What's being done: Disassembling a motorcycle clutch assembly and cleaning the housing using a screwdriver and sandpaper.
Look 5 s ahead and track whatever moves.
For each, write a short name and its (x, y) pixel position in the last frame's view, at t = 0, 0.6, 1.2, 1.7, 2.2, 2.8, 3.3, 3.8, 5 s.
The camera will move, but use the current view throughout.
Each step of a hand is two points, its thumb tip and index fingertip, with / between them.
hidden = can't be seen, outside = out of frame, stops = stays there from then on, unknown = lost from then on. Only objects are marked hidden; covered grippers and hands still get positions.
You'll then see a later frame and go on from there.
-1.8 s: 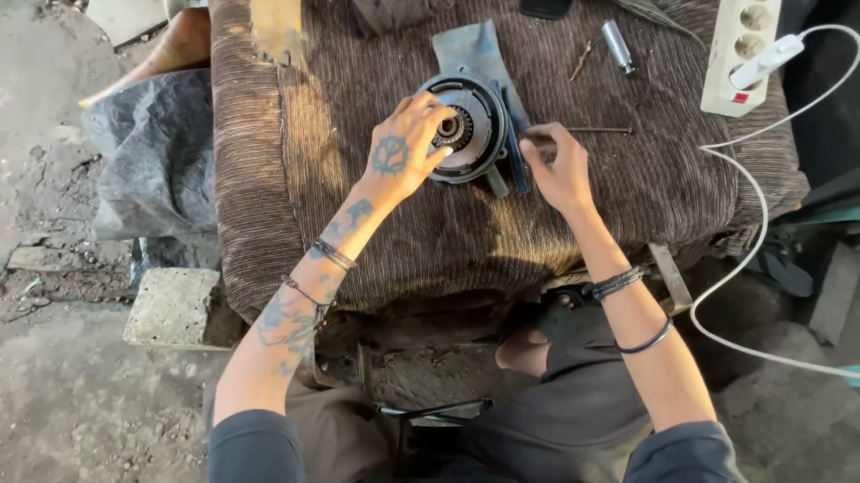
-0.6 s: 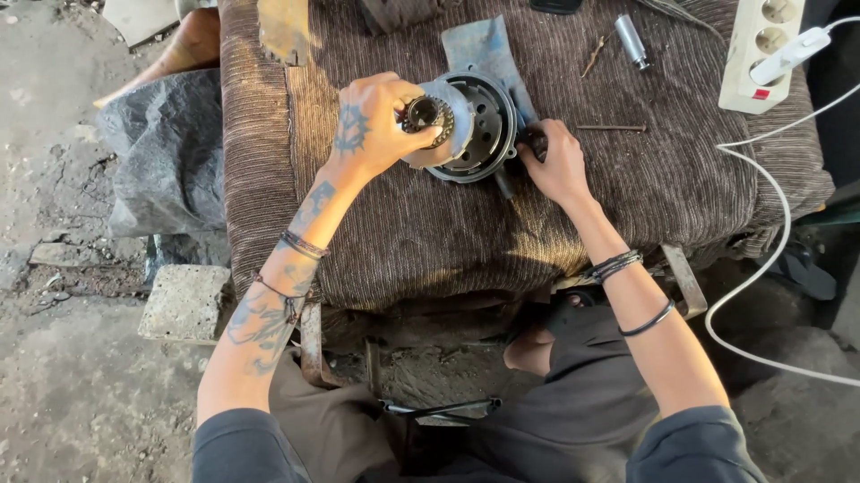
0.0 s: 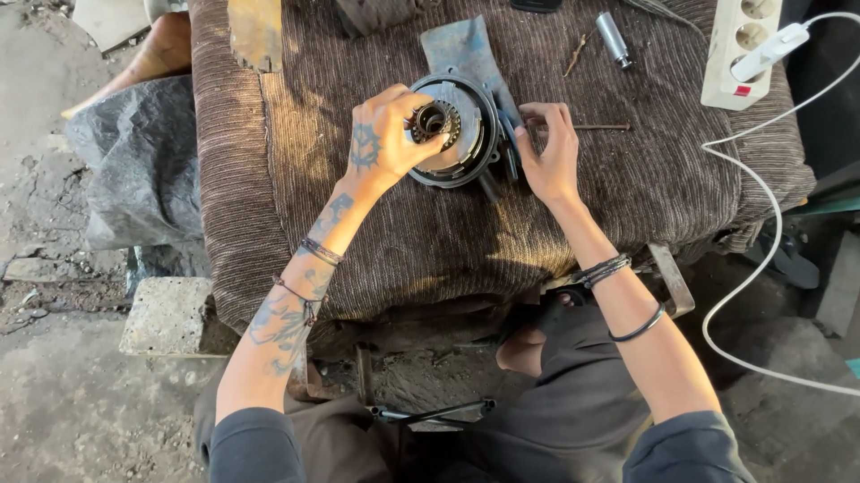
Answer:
round metal clutch assembly with central gear: (439, 129) (448, 132) (447, 129) (446, 133) (443, 132) (441, 135) (447, 137) (433, 143) (372, 223)
round gray metal housing with spout: (450, 129) (450, 129) (450, 129) (450, 129) (452, 129) (448, 129) (454, 129) (459, 127) (573, 151)
left hand: (450, 131)/(432, 101) (456, 140)/(439, 110) (454, 141)/(439, 111) (452, 145)/(438, 117) (446, 144)/(439, 111) (423, 132)/(403, 139) (423, 124)/(404, 127) (407, 125)/(390, 124) (365, 214)/(353, 185)
right hand: (520, 129)/(522, 110) (516, 134)/(514, 117) (518, 135)/(514, 118) (471, 170)/(495, 114) (425, 173)/(469, 96) (419, 185)/(463, 101) (429, 177)/(467, 105) (427, 194)/(460, 134) (421, 228)/(431, 196)

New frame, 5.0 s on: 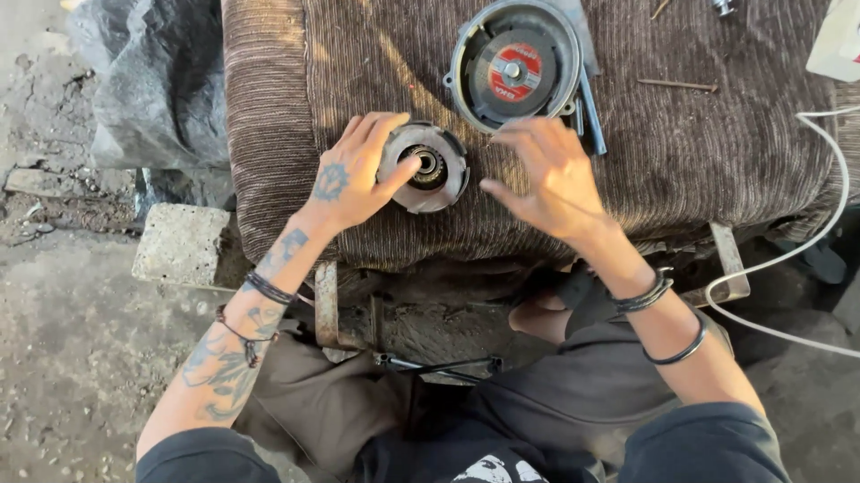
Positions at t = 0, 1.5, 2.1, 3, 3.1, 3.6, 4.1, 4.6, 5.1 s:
round metal clutch assembly with central gear: (423, 166) (454, 161) (451, 165) stops
left hand: (418, 155)/(406, 121) (447, 207)/(446, 116) (435, 196)/(434, 127) (427, 174)/(424, 128) (428, 174)/(423, 128) (434, 189)/(422, 138) (419, 162)/(421, 135) (420, 155)/(413, 139) (426, 156)/(417, 137)
right hand: (479, 178)/(494, 142) (704, 116)/(748, 91) (472, 211)/(471, 187) (447, 184)/(449, 133) (457, 181)/(457, 144) (448, 182)/(455, 138) (453, 183)/(450, 135) (469, 151)/(458, 121) (457, 144)/(460, 119)

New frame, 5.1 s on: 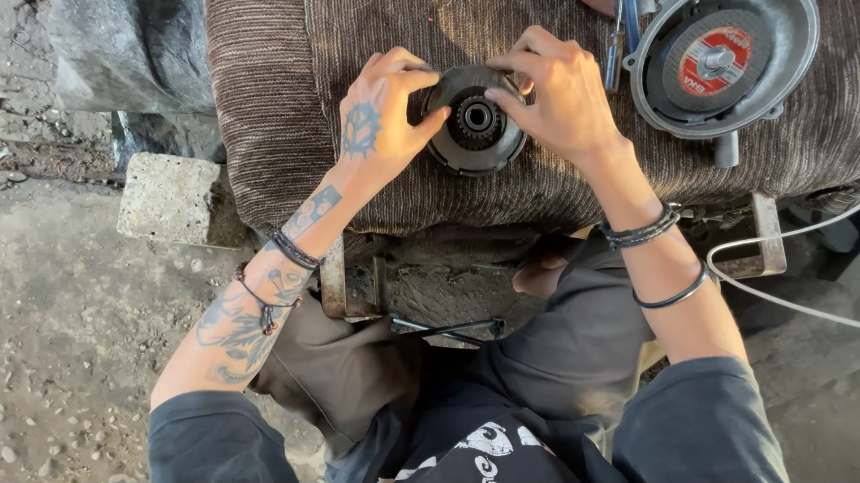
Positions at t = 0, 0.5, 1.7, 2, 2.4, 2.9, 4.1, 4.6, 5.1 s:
left hand: (448, 106)/(438, 82) (428, 73)/(430, 68) (479, 177)/(478, 70) (472, 176)/(480, 77) (473, 174)/(482, 101) (469, 178)/(473, 91) (465, 179)/(479, 97) (465, 178)/(475, 99) (470, 179)/(476, 87)
right hand: (485, 92)/(491, 61) (489, 77)/(493, 64) (517, 170)/(517, 79) (512, 172)/(514, 71) (508, 169)/(503, 83) (506, 171)/(501, 139) (510, 161)/(500, 140) (509, 165)/(502, 143) (500, 174)/(500, 147)

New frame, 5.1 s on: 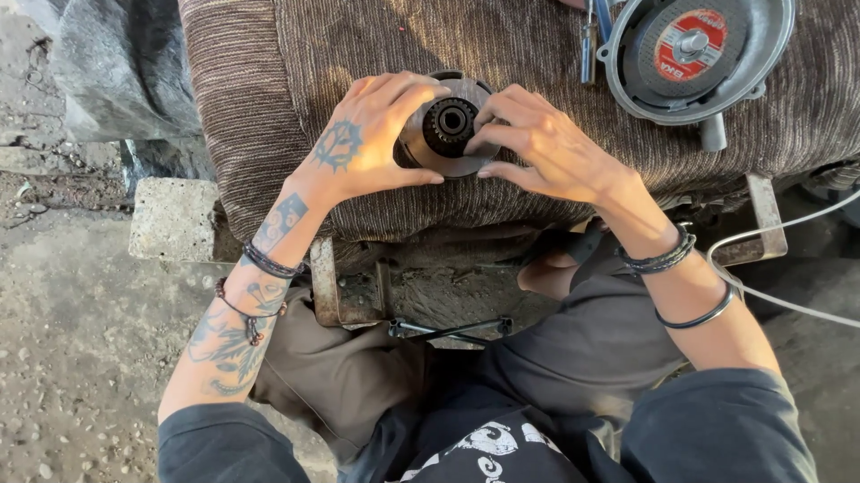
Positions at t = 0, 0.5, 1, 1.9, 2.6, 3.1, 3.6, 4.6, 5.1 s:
left hand: (448, 184)/(446, 93) (456, 177)/(446, 79) (440, 186)/(436, 84) (439, 180)/(431, 74) (449, 163)/(426, 60) (425, 143)/(414, 69) (423, 130)/(419, 74) (438, 116)/(422, 67) (424, 109)/(428, 92)
right hand: (478, 176)/(476, 150) (481, 179)/(478, 151) (475, 182)/(469, 156) (486, 167)/(472, 148) (484, 146)/(470, 133) (473, 178)/(449, 174) (483, 150)/(479, 101) (457, 134)/(477, 97) (475, 118)/(466, 82)

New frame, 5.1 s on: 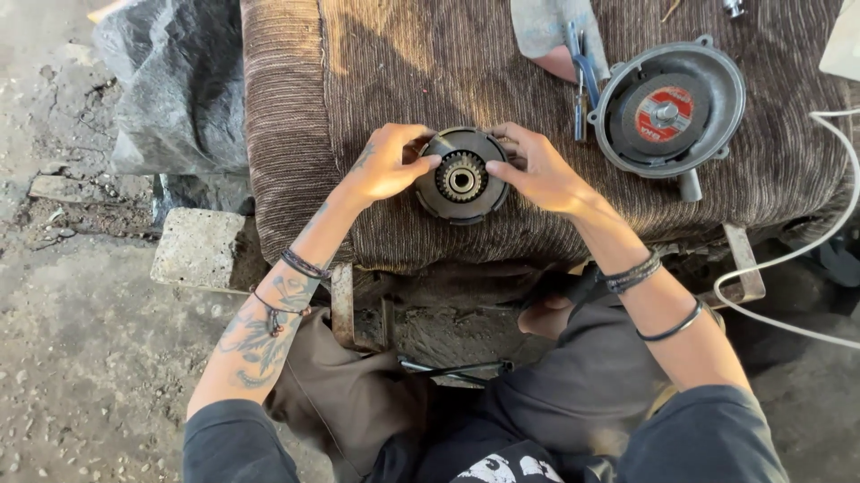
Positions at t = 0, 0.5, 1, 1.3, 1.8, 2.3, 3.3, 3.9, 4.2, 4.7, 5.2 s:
round metal clutch assembly with central gear: (461, 176) (488, 125) (483, 148) (483, 154) (483, 156) (487, 157) (482, 160) (480, 161) (483, 162) (491, 165) (483, 139)
left hand: (440, 156)/(444, 143) (459, 126)/(468, 118) (471, 150)/(464, 164) (465, 153)/(457, 168) (456, 161)/(462, 164) (469, 204)/(471, 131) (474, 152)/(438, 124) (480, 159)/(436, 141) (484, 161)/(457, 159) (488, 166)/(465, 145) (448, 136)/(457, 143)
right hand: (485, 164)/(478, 135) (539, 121)/(510, 113) (509, 165)/(499, 161) (504, 168)/(491, 162) (515, 172)/(494, 160) (511, 199)/(522, 118) (508, 147)/(517, 137) (503, 145)/(517, 135) (505, 150)/(503, 140) (512, 169)/(514, 155) (525, 135)/(518, 140)

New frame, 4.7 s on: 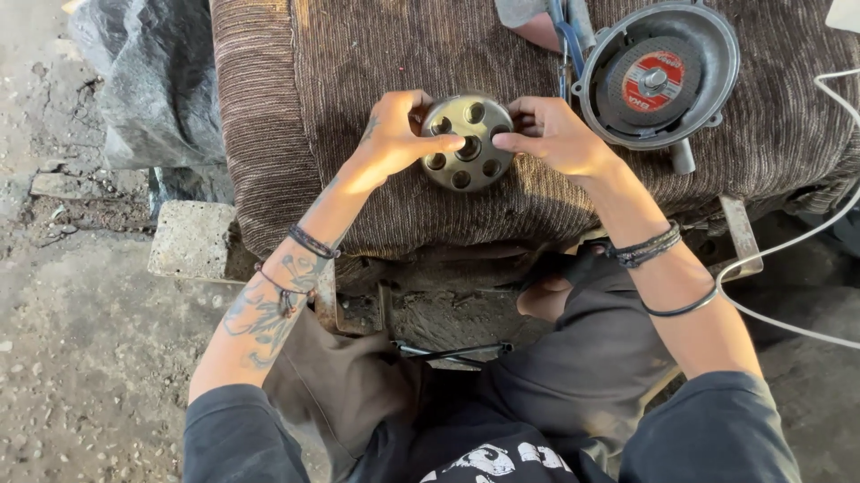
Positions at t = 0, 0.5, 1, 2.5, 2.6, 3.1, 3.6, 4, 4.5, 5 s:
round metal clutch assembly with central gear: (468, 142) (457, 116) (451, 129) stops
black abrasive disc with red label: (652, 81) (652, 81) (652, 81) (661, 64) (645, 69) (453, 126) stops
left hand: (465, 143)/(442, 123) (423, 114)/(431, 120) (432, 138)/(429, 118) (460, 154)/(460, 104) (452, 135)/(451, 90) (400, 106)/(403, 95) (440, 168)/(409, 67) (468, 164)/(457, 96) (475, 193)/(448, 76) (472, 187)/(457, 61)
right hand: (489, 145)/(492, 131) (503, 109)/(494, 115) (549, 108)/(559, 64) (618, 98)/(667, 28) (600, 113)/(649, 29) (440, 171)/(443, 104) (471, 171)/(485, 58) (475, 155)/(487, 81) (590, 82)/(601, 66) (485, 179)/(501, 87)

